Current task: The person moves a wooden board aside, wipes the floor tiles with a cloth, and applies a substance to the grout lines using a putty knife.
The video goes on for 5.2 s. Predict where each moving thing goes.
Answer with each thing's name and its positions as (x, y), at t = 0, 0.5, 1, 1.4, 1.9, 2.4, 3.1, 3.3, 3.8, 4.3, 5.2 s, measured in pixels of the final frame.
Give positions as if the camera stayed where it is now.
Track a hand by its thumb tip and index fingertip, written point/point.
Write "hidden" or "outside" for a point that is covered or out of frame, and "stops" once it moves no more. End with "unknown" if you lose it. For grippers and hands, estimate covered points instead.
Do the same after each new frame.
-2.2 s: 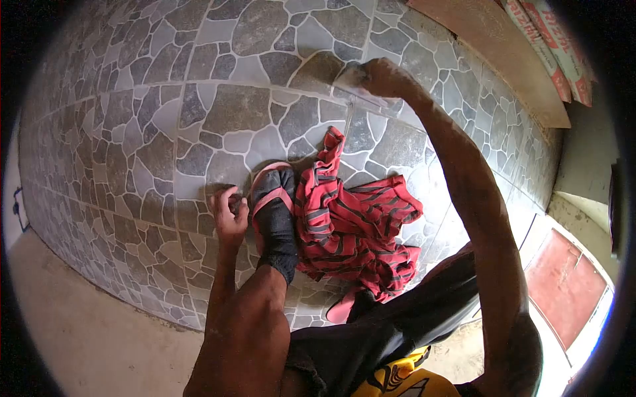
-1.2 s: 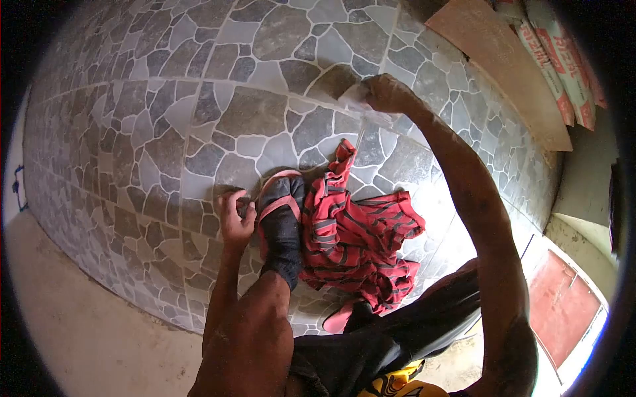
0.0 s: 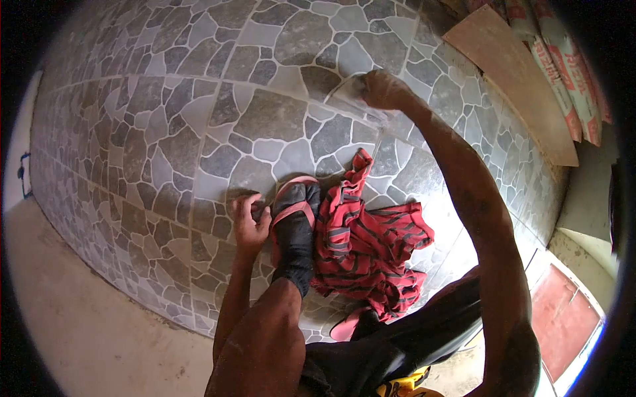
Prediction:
metal putty knife: (358, 99) (362, 122) (350, 126) (371, 141) (378, 138) (378, 140) (373, 134) (373, 136) (392, 117) (392, 116) (391, 110)
right hand: (367, 103)/(364, 94) (362, 133)/(354, 124) (344, 146)/(343, 129) (363, 164)/(360, 142) (377, 154)/(375, 133) (377, 154)/(373, 138) (375, 150)/(370, 132) (371, 160)/(367, 136) (402, 116)/(394, 109) (392, 116)/(392, 102) (387, 108)/(386, 93)

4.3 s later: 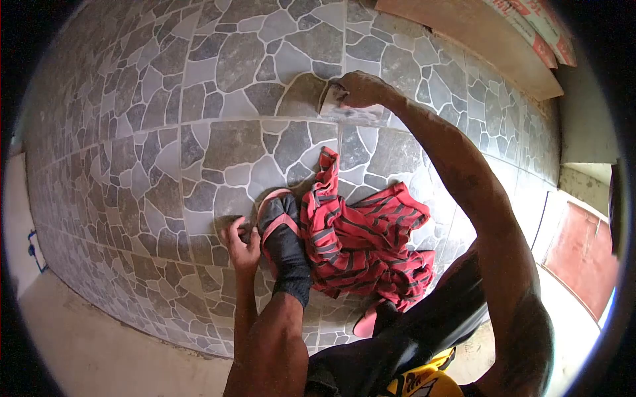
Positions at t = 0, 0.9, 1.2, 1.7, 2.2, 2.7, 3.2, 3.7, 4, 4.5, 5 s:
metal putty knife: (344, 105) (341, 100) (347, 107) (349, 106) (334, 105) (323, 110) (315, 103) (303, 107) (300, 96) (287, 105) (285, 104)
right hand: (344, 106)/(340, 91) (336, 99)/(332, 85) (345, 108)/(345, 94) (341, 102)/(343, 84) (329, 104)/(330, 89) (315, 111)/(313, 94) (308, 107)/(306, 87) (298, 109)/(298, 92) (291, 99)/(291, 83) (277, 105)/(278, 89) (277, 106)/(276, 89)

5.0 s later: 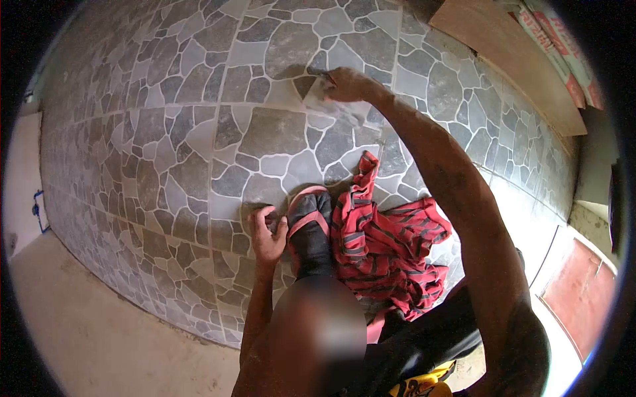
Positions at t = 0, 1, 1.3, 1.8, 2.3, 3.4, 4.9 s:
metal putty knife: (333, 101) (512, 236) (517, 243) (519, 258) (516, 261) (499, 365) outside
red striped cloth: (386, 250) (397, 252) (391, 242) (399, 243) (405, 238) (406, 235) (419, 242)
left hand: (283, 219)/(271, 206) (426, 201)/(440, 182) (317, 134)/(307, 107) (373, 166)/(384, 136) (398, 151)/(415, 136) (426, 154)/(451, 151) (481, 184)/(495, 161)
right hand: (326, 102)/(325, 85) (515, 238)/(514, 234) (520, 248)/(521, 243) (522, 263)/(523, 258) (520, 264)/(521, 261) (498, 369)/(503, 365) outside

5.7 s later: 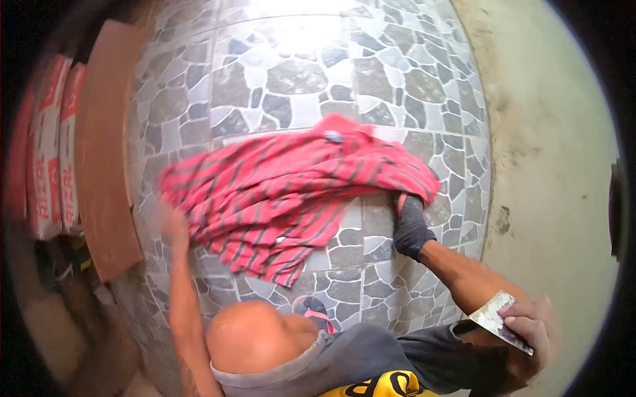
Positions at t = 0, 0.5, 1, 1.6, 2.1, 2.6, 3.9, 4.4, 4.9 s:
metal putty knife: (503, 321) (518, 317) (571, 311) (512, 296) (456, 198) (444, 219) (460, 253) hidden hidden
red striped cloth: (283, 191) (226, 190) (264, 159) (237, 166) (233, 180) (265, 176) (312, 160) (283, 157) (385, 141)
left hand: (177, 208)/(164, 196) (140, 273)/(146, 281) (286, 110)/(282, 114) (263, 185)/(251, 153) (256, 184)/(248, 157) (299, 173)/(299, 155) (353, 159)/(367, 134) (316, 161)/(331, 135) (435, 152)/(445, 134)
right hand: (501, 329)/(515, 323) (516, 331)/(527, 317) (569, 323)/(577, 313) (515, 294)/(516, 289) (458, 203)/(457, 196) (444, 228)/(445, 217) (459, 261)/(460, 246) (465, 268)/(467, 254) (467, 242)/(468, 227)

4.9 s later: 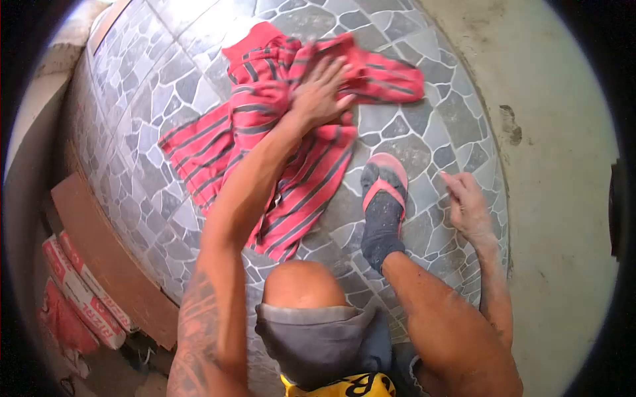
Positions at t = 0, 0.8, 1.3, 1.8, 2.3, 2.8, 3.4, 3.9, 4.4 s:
metal putty knife: hidden (291, 134) (283, 124) (278, 124) (272, 130) (264, 132) (247, 120) (264, 130) (263, 129)
red striped cloth: (281, 131) (187, 266) stops
left hand: (353, 96)/(351, 65) (204, 246)/(184, 247) stops
right hand: (452, 197)/(443, 178) (293, 149)/(277, 141) (280, 140)/(270, 131) (280, 142)/(264, 136) (276, 147)/(259, 143) (267, 150)/(253, 144) (254, 129)/(236, 126) (261, 135)/(255, 135) (263, 150)/(253, 142)

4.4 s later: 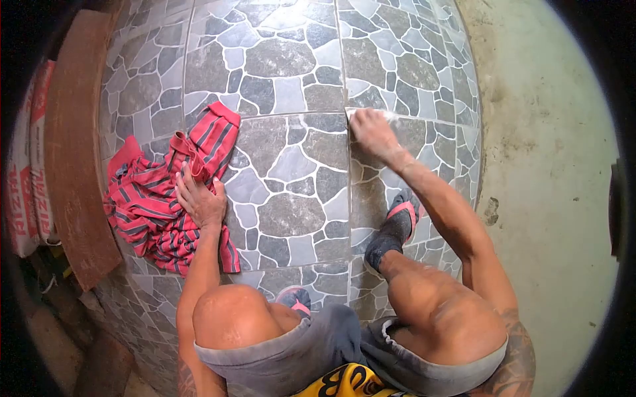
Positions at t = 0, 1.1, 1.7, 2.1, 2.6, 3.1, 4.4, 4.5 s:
metal putty knife: (372, 118) (363, 113) (364, 126) (364, 129) (361, 124) stops
right hand: (357, 132)/(354, 120) (361, 93)/(365, 89) (362, 105)/(367, 97) (361, 107)/(366, 101) (360, 102)/(364, 97) stops

